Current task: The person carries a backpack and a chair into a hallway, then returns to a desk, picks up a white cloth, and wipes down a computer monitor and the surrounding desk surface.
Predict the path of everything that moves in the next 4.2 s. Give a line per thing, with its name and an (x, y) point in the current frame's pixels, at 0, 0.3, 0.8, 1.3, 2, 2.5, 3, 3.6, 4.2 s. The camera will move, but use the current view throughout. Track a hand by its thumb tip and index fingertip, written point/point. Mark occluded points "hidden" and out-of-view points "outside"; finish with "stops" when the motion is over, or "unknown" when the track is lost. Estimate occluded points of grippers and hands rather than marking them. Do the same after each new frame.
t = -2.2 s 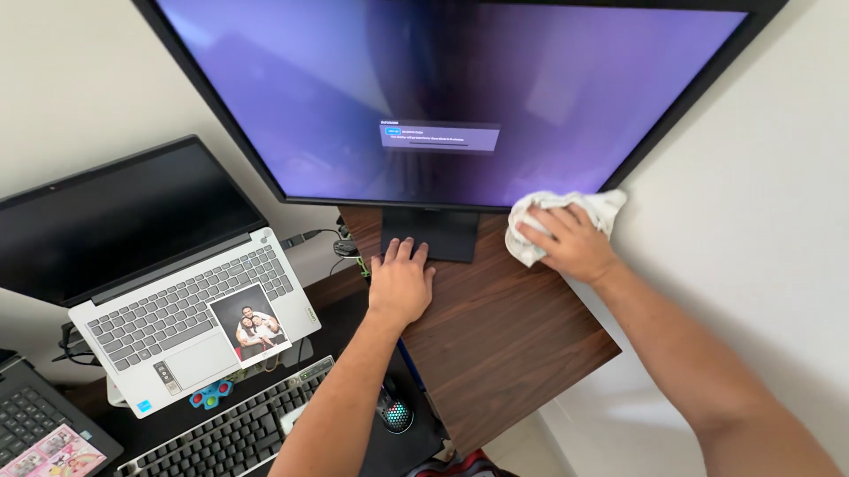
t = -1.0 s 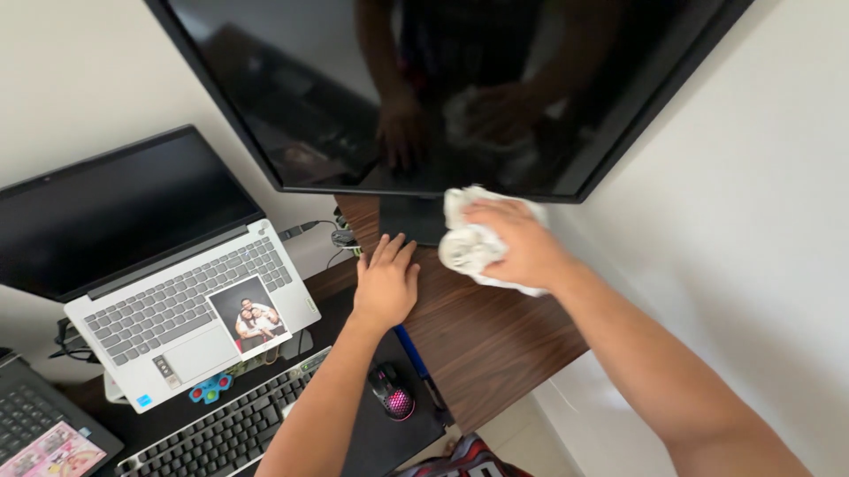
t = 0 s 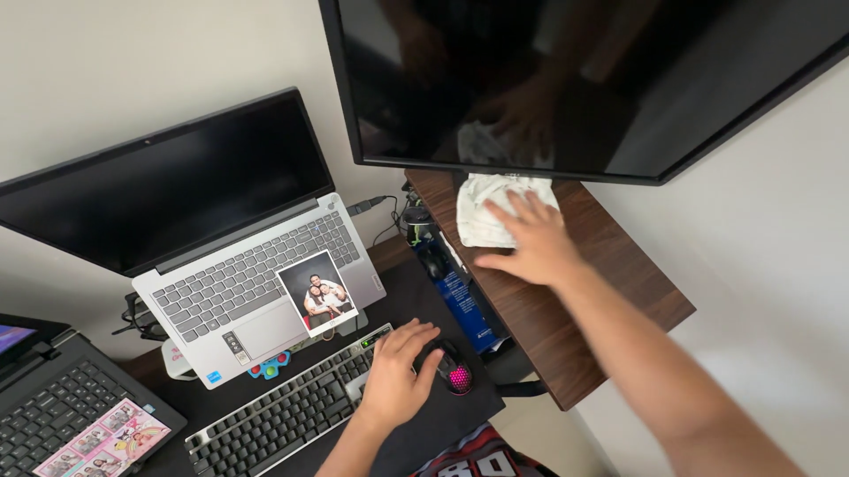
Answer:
white cloth: (501, 209) (447, 207) (505, 216) (553, 214) (537, 263) (564, 306) stops
left hand: (439, 355)/(437, 331) (463, 345)/(464, 323) (442, 356)/(442, 335) (444, 358)/(443, 337) (488, 346)/(483, 312) (559, 333)/(543, 281) (554, 346)/(535, 298) (557, 351)/(535, 298) (552, 349)/(527, 293)
right hand: (485, 259)/(484, 202) (452, 239)/(443, 209) (482, 263)/(496, 234) (517, 244)/(551, 212) (508, 302)/(518, 261) (621, 196)/(628, 173) (625, 184)/(623, 169) (610, 194)/(615, 169) (615, 196)/(619, 172)

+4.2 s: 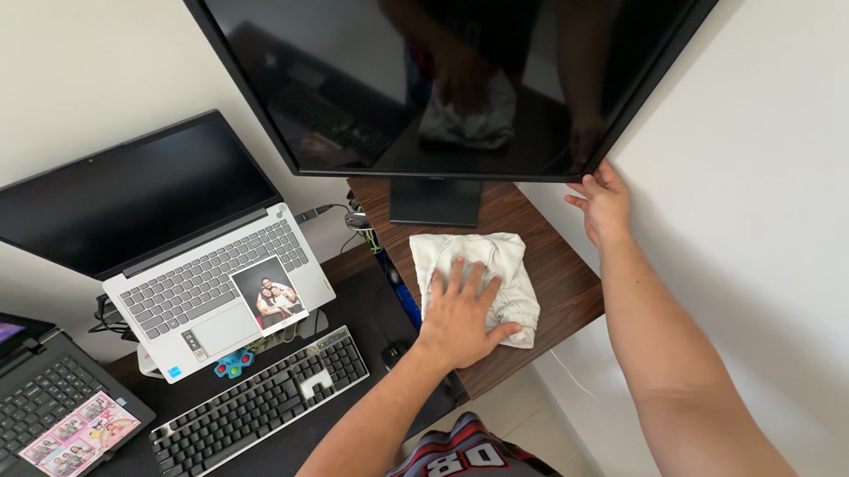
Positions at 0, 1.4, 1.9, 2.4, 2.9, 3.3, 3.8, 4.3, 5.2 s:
right hand: (585, 175)/(590, 151) (581, 182)/(584, 155) (581, 177)/(583, 156) (583, 173)/(584, 153) (579, 179)/(581, 158) stops

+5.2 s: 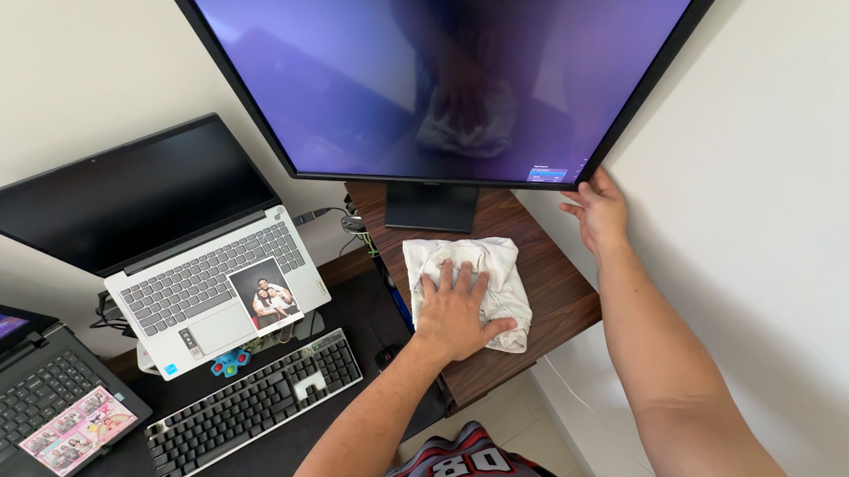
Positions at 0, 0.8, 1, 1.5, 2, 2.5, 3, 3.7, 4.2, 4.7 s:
white cloth: (467, 290) (467, 290) (467, 290) (458, 234) (410, 187) (426, 182) (414, 166) (450, 158) (414, 173) (490, 165)
left hand: (516, 325)/(483, 272) (510, 325)/(480, 272) (482, 304)/(467, 266) (392, 299)/(384, 280) (398, 308)/(389, 288) (399, 305)/(392, 287) (396, 301)/(388, 281) (403, 301)/(397, 283) (406, 304)/(400, 285) (411, 304)/(406, 284)
right hand: (583, 182)/(584, 159) (582, 175)/(589, 163) (519, 240)/(535, 215) (467, 265)/(464, 231) (437, 205)/(427, 179) (406, 212)/(415, 175) (378, 199)/(400, 148) (442, 179)/(450, 150) (393, 199)/(409, 163) (466, 180)/(487, 149)

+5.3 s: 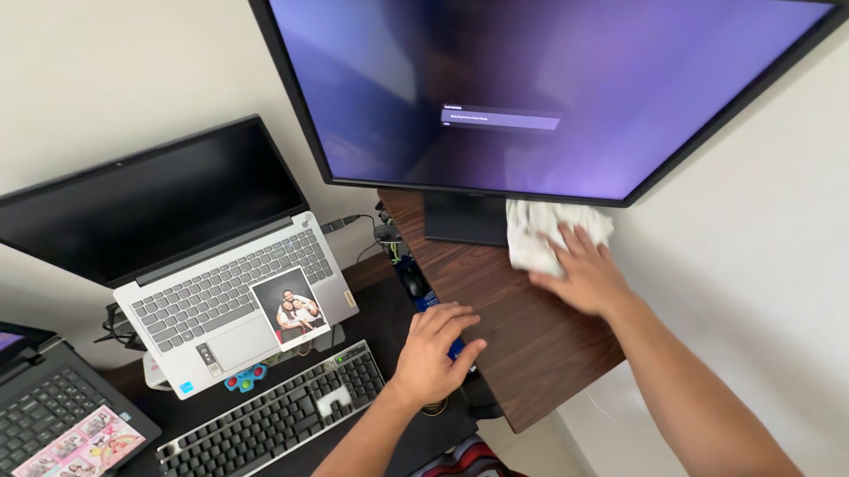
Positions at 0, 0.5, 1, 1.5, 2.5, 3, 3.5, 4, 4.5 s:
white cloth: (554, 233) (511, 212) (541, 250) (522, 186) (521, 193) (489, 194) (482, 185) (542, 238) (473, 202)
left hand: (481, 347)/(474, 320) (488, 345)/(481, 317) (492, 342)/(481, 307) (483, 339)/(470, 304) (466, 344)/(455, 313) (470, 346)/(460, 315) (470, 351)/(457, 319) stops
right hand: (529, 276)/(540, 232) (492, 242)/(519, 192) (524, 310)/(532, 250) (503, 208)/(527, 162) (507, 218)/(521, 169) (455, 221)/(487, 174) (440, 211)/(477, 152) (533, 281)/(541, 223) (446, 243)/(460, 188)

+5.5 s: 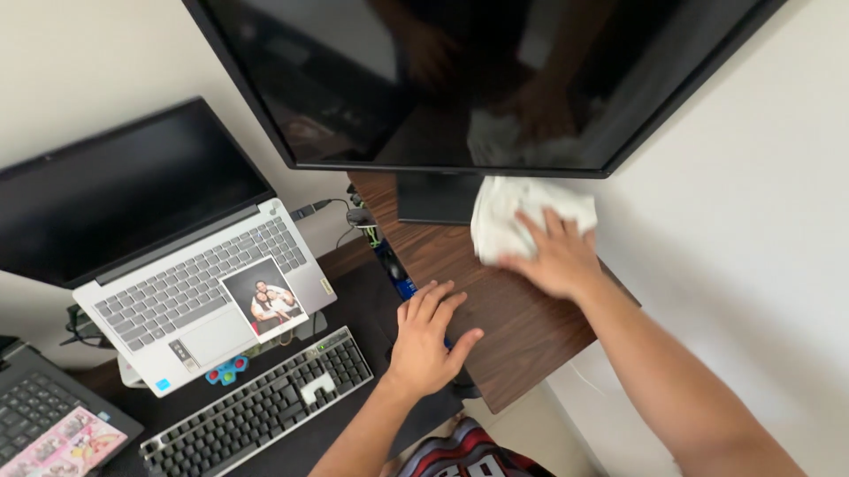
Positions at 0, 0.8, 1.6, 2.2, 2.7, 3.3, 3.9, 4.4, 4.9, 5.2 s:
white cloth: (528, 219) (495, 264) (560, 296) (542, 275) (525, 306) (545, 303) (568, 359) (475, 304) (477, 247) (462, 222)
left hand: (477, 337)/(462, 297) (449, 358)/(428, 318) (442, 379)/(426, 338) (457, 386)/(438, 339) (465, 383)/(445, 333) (452, 385)/(430, 335) (440, 394)/(420, 343) (421, 385)/(397, 341) (410, 379)/(387, 335) (411, 375)/(389, 333)
right hand: (500, 259)/(520, 212) (461, 315)/(473, 255) (539, 330)/(553, 278) (522, 320)/(528, 267) (515, 362)/(516, 295) (530, 337)/(532, 295) (563, 395)/(560, 343) (478, 296)/(486, 279) (479, 238)/(476, 231) (489, 217)/(470, 201)

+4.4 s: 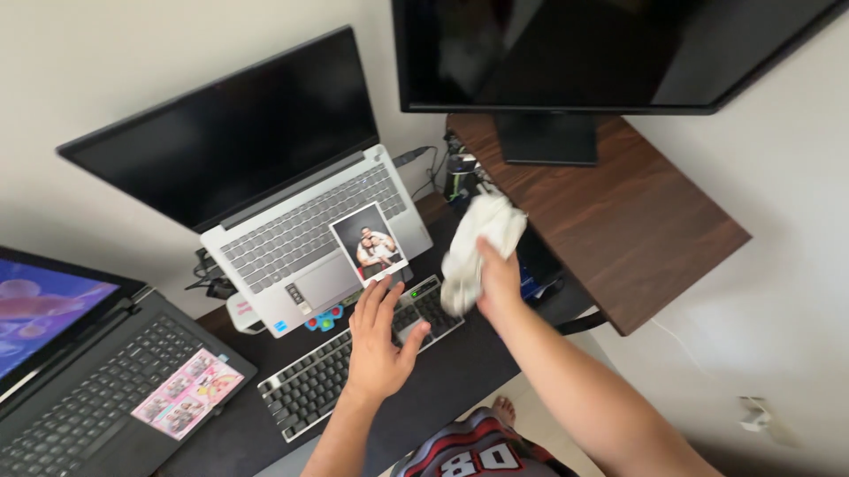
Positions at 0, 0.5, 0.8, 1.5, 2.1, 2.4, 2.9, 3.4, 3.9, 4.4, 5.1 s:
white cloth: (478, 249) (477, 192) (459, 167) (421, 207) (498, 189) (489, 140) (484, 125) (569, 132) (525, 202) (556, 230) (603, 223)
left hand: (426, 327)/(399, 286) (415, 322)/(389, 282) (416, 319)/(391, 280) (421, 322)/(399, 283) (433, 323)/(414, 284) (435, 325)/(414, 285) (440, 322)/(419, 283) (443, 315)/(422, 276) (465, 314)/(440, 267) (479, 300)/(450, 248) (489, 276)/(454, 227)
right hand: (480, 240)/(487, 223) (478, 182)/(475, 176) (487, 159)/(467, 144) (439, 191)/(427, 183) (489, 217)/(477, 172) (452, 152)/(462, 111) (437, 131)/(457, 89) (524, 143)/(560, 112) (511, 242)/(508, 187) (538, 287)/(538, 218) (599, 169)/(580, 167)

